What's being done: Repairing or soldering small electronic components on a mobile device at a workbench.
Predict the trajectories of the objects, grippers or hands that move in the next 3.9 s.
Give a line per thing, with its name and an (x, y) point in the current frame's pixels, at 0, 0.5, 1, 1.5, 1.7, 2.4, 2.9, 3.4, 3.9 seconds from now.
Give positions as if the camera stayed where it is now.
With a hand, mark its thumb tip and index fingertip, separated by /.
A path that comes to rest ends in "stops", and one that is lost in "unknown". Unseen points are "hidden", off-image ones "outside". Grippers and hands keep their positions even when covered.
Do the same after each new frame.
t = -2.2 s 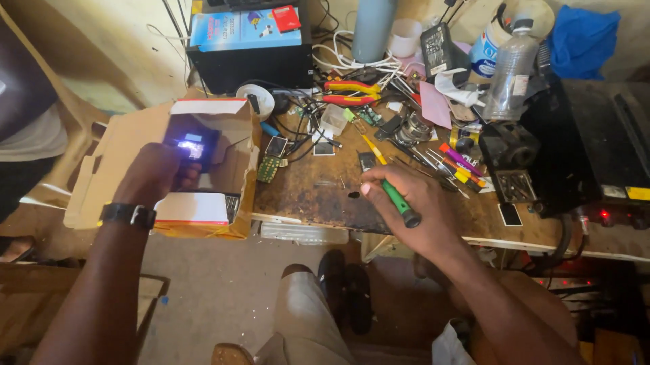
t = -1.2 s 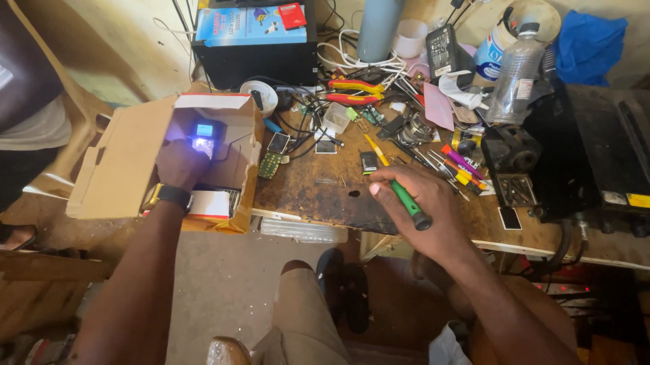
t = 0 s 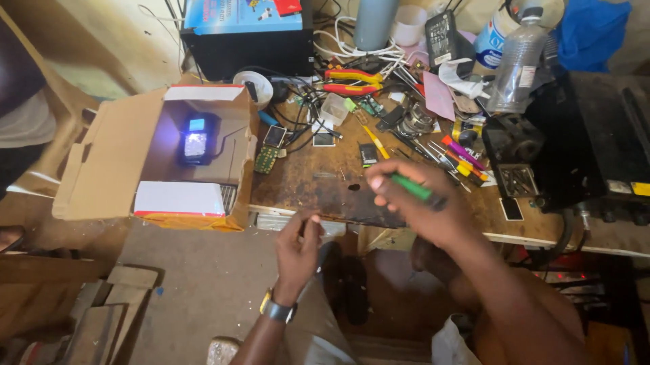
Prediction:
green-handled screwdriver: (408, 186) (426, 153) (406, 142) (362, 165) (365, 170) (325, 215) (391, 162) (381, 163) (366, 151)
left hand: (313, 219)/(321, 213) (306, 214)/(313, 209) (311, 214)/(318, 209) (310, 218)/(318, 212) (311, 217)/(319, 213) (305, 214)/(299, 195) (306, 216)/(312, 206) (305, 218)/(312, 210) (307, 218)/(314, 211)
right hand: (383, 187)/(371, 176) (389, 146)/(385, 138) (378, 149)/(391, 160) (355, 173)/(360, 173) (363, 155)/(357, 167) (328, 230)/(321, 211) (389, 171)/(393, 167) (380, 179)/(386, 172) (366, 174)/(369, 164)

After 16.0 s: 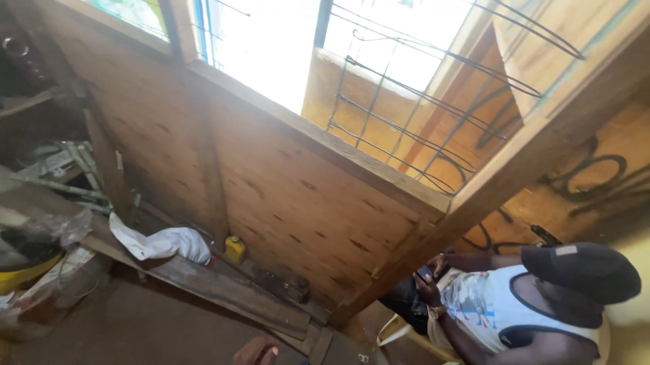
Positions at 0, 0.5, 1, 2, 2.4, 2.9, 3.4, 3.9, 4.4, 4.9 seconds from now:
left hand: (278, 340)/(280, 348) (210, 301)/(213, 298) (37, 263)/(51, 258) outside outside outside outside outside outside outside

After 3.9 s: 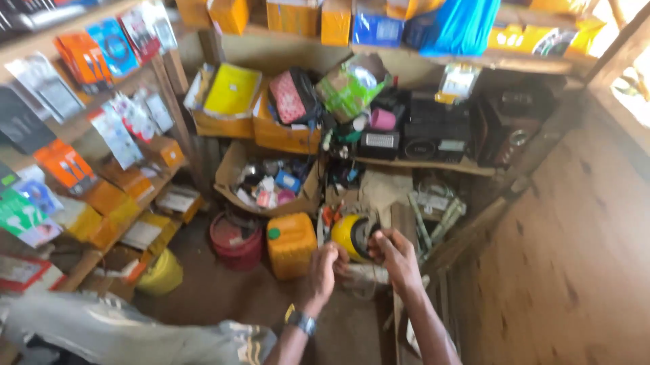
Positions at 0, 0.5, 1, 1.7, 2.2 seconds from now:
left hand: (334, 250)/(346, 260) (324, 249)/(335, 261) (326, 240)/(338, 253) (329, 233)/(339, 249) (321, 231)/(331, 246)

